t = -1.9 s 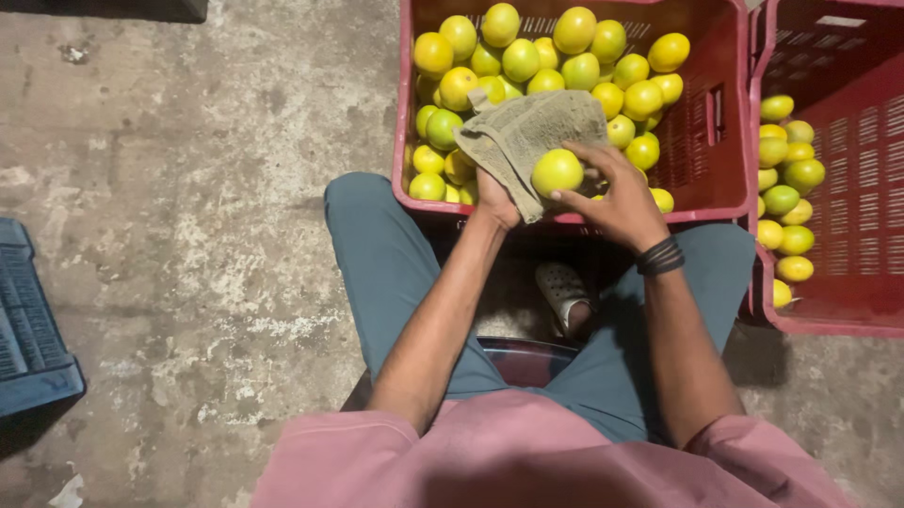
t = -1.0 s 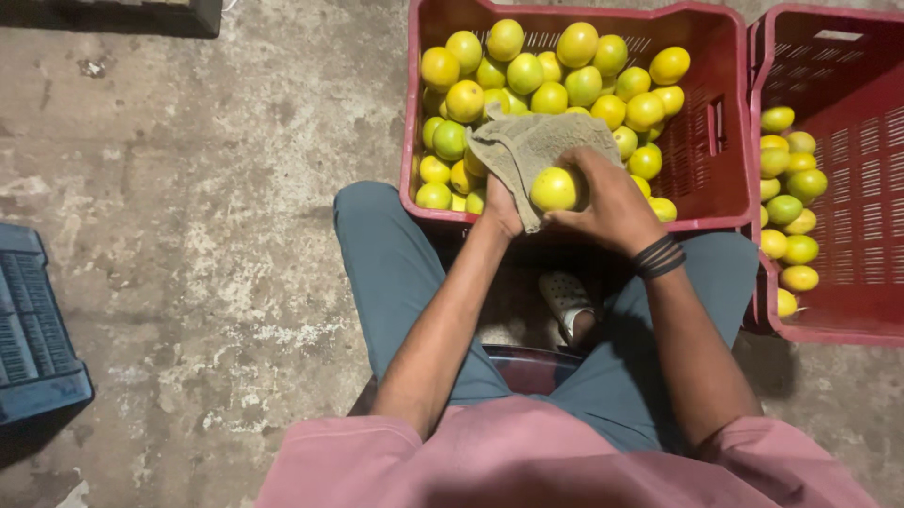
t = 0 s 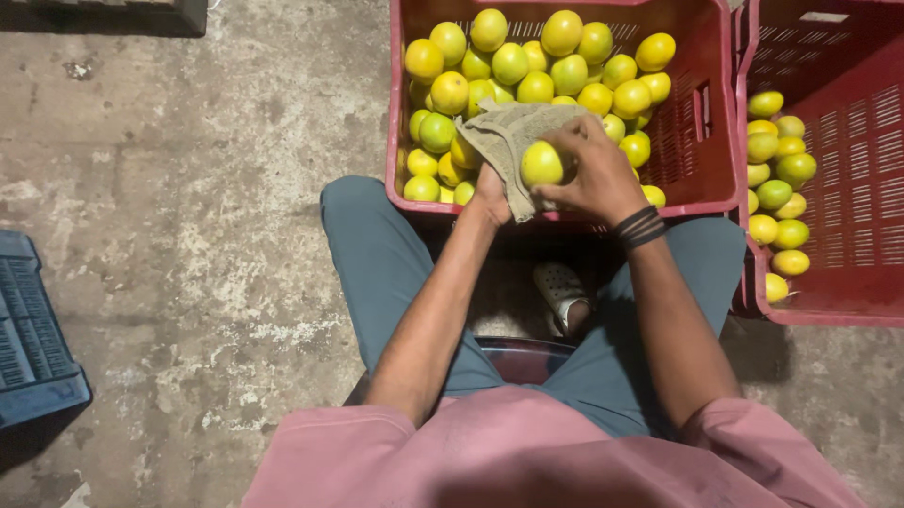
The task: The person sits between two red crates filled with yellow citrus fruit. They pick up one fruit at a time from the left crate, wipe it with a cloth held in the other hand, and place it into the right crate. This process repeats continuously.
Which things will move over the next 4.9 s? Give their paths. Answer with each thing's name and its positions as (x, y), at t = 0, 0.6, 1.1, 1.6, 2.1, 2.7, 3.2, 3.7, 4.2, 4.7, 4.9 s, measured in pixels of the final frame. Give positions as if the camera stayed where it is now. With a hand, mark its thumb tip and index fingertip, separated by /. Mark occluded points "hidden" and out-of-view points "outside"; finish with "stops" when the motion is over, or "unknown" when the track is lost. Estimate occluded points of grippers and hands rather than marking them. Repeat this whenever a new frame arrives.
beige cloth: (511, 144) (516, 135) (512, 139) (517, 137) (515, 137) (531, 153) (552, 158) (572, 155) (526, 152) (529, 149) (534, 146)
greenish-yellow citrus fruit: (542, 165) (537, 160) (539, 159) (552, 168) (541, 156) (576, 138) (833, 203) hidden hidden hidden hidden
yellow citrus fruit: (449, 92) (449, 92) (449, 92) (449, 92) (449, 92) (449, 92) (449, 92) (441, 88) (570, 135) (572, 138) (562, 167)
left hand: (509, 135)/(545, 136) (502, 129)/(541, 123) (507, 134)/(543, 127) (495, 129)/(529, 117) (489, 128)/(529, 117) (517, 133)/(549, 129) (512, 140)/(548, 137) (523, 136)/(556, 147) (517, 126)/(550, 130) (523, 133)/(555, 129) (518, 133)/(552, 131)
right hand: (540, 192)/(544, 137) (545, 179)/(542, 135) (542, 184)/(545, 129) (545, 195)/(564, 142) (527, 183)/(553, 136) (562, 158)/(592, 112) (794, 153)/(871, 130) (446, 107)/(432, 74) (555, 167)/(572, 117) (546, 167)/(578, 126) (546, 188)/(566, 155)

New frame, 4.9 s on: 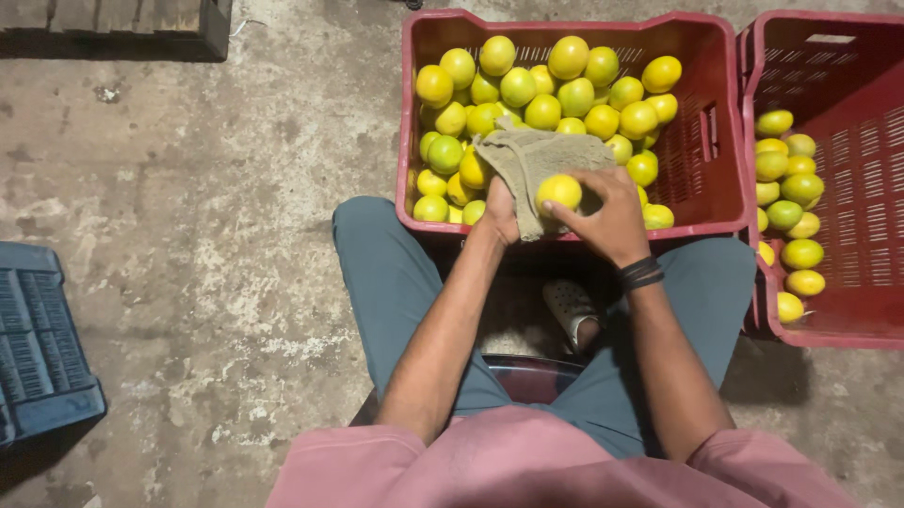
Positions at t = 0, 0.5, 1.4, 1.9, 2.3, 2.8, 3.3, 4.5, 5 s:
beige cloth: (537, 167) (532, 168) (521, 165) (524, 167) (514, 160) (523, 162) (530, 155) (522, 163) (535, 169)
yellow citrus fruit: (559, 195) (567, 175) (553, 189) (561, 172) (549, 172) (559, 175) (542, 193) (566, 156) (577, 168)
left hand: (521, 154)/(555, 152) (518, 152)/(552, 144) (505, 147)/(542, 138) (508, 146)/(550, 139) (507, 148)/(548, 143) (500, 148)/(538, 136) (498, 147)/(541, 138) (500, 153)/(536, 136) (516, 156)/(549, 148)
right hand: (549, 209)/(568, 177) (547, 200)/(562, 159) (549, 210)/(561, 169) (580, 152)/(584, 146) (532, 190)/(550, 149) (580, 161)/(581, 142) (550, 197)/(552, 175) (557, 180)/(581, 142) (560, 190)/(589, 143)

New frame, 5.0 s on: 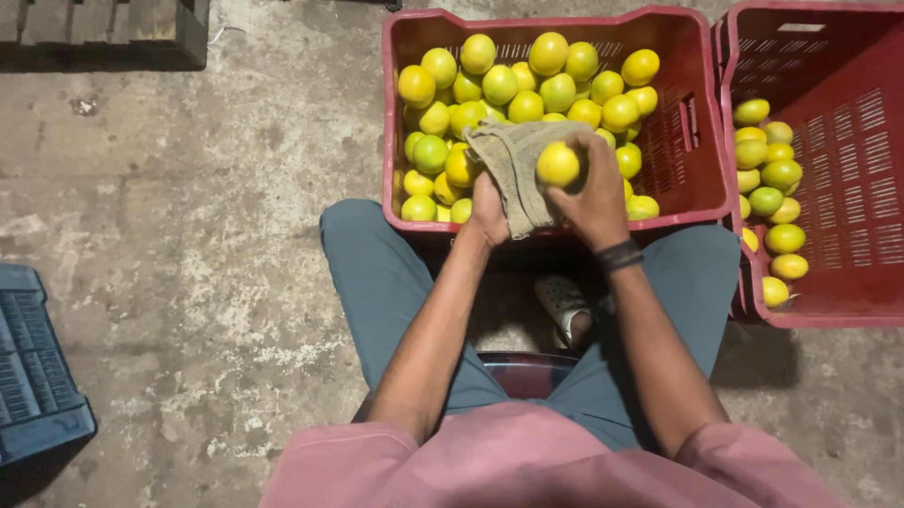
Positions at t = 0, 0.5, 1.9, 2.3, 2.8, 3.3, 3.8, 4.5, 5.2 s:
yellow citrus fruit: (559, 164) (543, 193) (541, 173) (533, 185) (536, 156) (531, 186) (538, 161) (535, 201) (531, 161)
right hand: (544, 186)/(571, 139) (544, 212)/(565, 160) (529, 196)/(559, 157) (533, 188)/(547, 168) (533, 183)/(547, 133) (544, 177)/(547, 186) (534, 172)/(548, 143) (541, 212)/(529, 174) (536, 188)/(526, 154)

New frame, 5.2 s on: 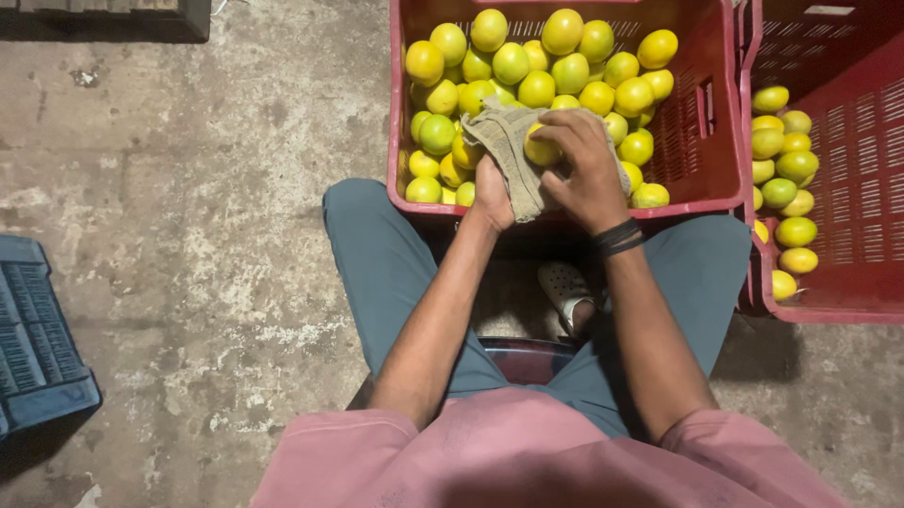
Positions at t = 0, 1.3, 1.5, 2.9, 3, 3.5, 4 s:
beige cloth: (514, 147) (519, 142) (530, 141) (539, 151) stops
yellow citrus fruit: (544, 144) (543, 167) (538, 188) (560, 208) (610, 198) (683, 184) (761, 170)
right hand: (548, 172)/(539, 136) (534, 177)/(541, 138) (538, 213)/(533, 170) (549, 226)/(554, 186) (597, 210)/(610, 174) (710, 139)/(726, 114) (618, 121)/(622, 78)

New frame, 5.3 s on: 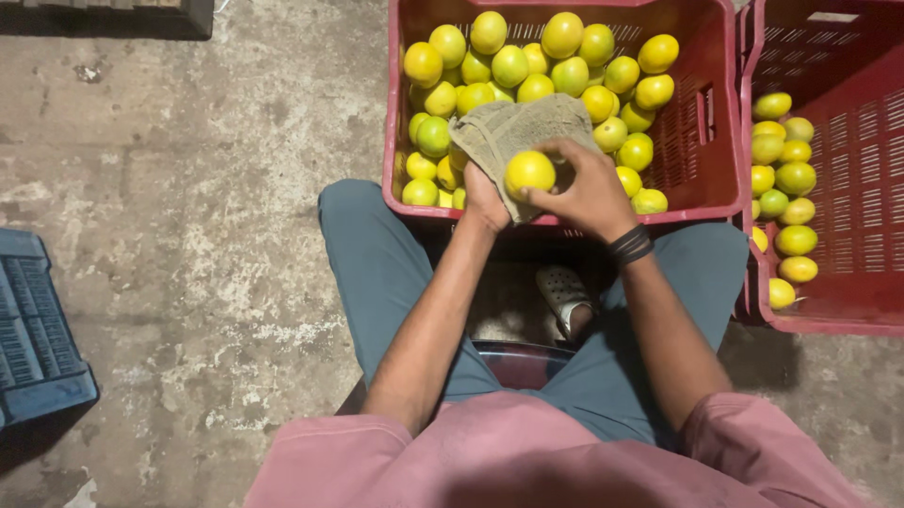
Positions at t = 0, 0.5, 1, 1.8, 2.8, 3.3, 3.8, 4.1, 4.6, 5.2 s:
beige cloth: (517, 135) (512, 141) (510, 147) (511, 149) (520, 110) (513, 128) (525, 117) (513, 132) (531, 118) (521, 120)
yellow citrus fruit: (530, 175) (535, 155) (543, 159) (545, 150) (536, 152) (548, 154) (521, 174) (540, 155) (517, 172) (534, 165)
left hand: (485, 138)/(525, 126) (491, 139)/(524, 121) (491, 142)/(526, 127) (495, 138)/(532, 125) (493, 117)/(526, 101) (483, 122)/(519, 101) (480, 120)/(521, 105) (486, 121)/(523, 102) (484, 125)/(531, 122) (487, 121)/(525, 102)
right hand: (531, 191)/(538, 152) (521, 175)/(539, 128) (546, 138)/(548, 127) (557, 124)/(562, 117) (518, 171)/(550, 122) (552, 148)/(559, 121) (531, 158)/(537, 157) (553, 136)/(561, 114) (531, 155)/(536, 153) (524, 180)/(542, 128)

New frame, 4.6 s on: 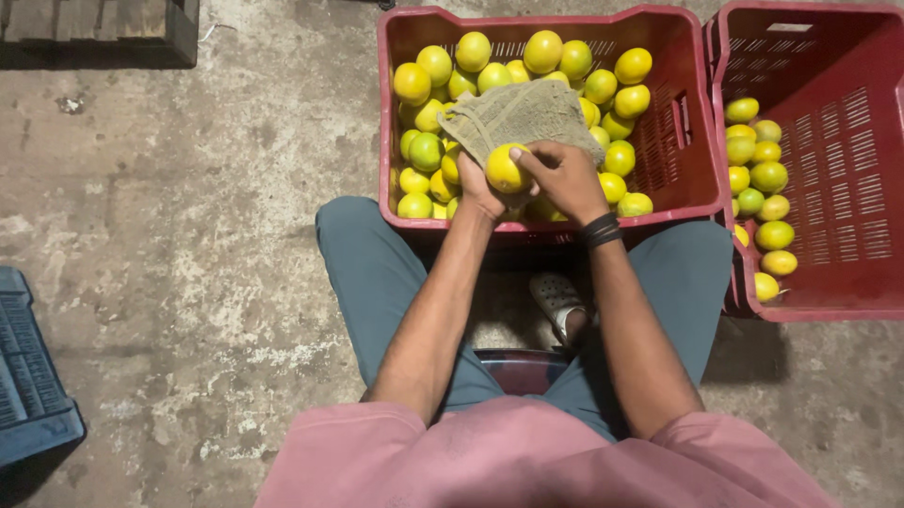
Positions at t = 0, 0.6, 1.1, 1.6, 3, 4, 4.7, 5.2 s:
beige cloth: (517, 124) (506, 128) (501, 141) (512, 127) (498, 134) (504, 133) (503, 132) (498, 142)
yellow citrus fruit: (508, 168) (526, 157) (529, 149) (511, 174) (529, 165) (516, 163) (516, 165) (527, 151)
right hand: (519, 157)/(523, 156) (514, 180)/(528, 131) (541, 135)/(542, 123) (513, 191)/(517, 163) (522, 178)/(541, 158) (521, 189)/(523, 137) (522, 177)/(531, 148) (523, 180)/(522, 142)

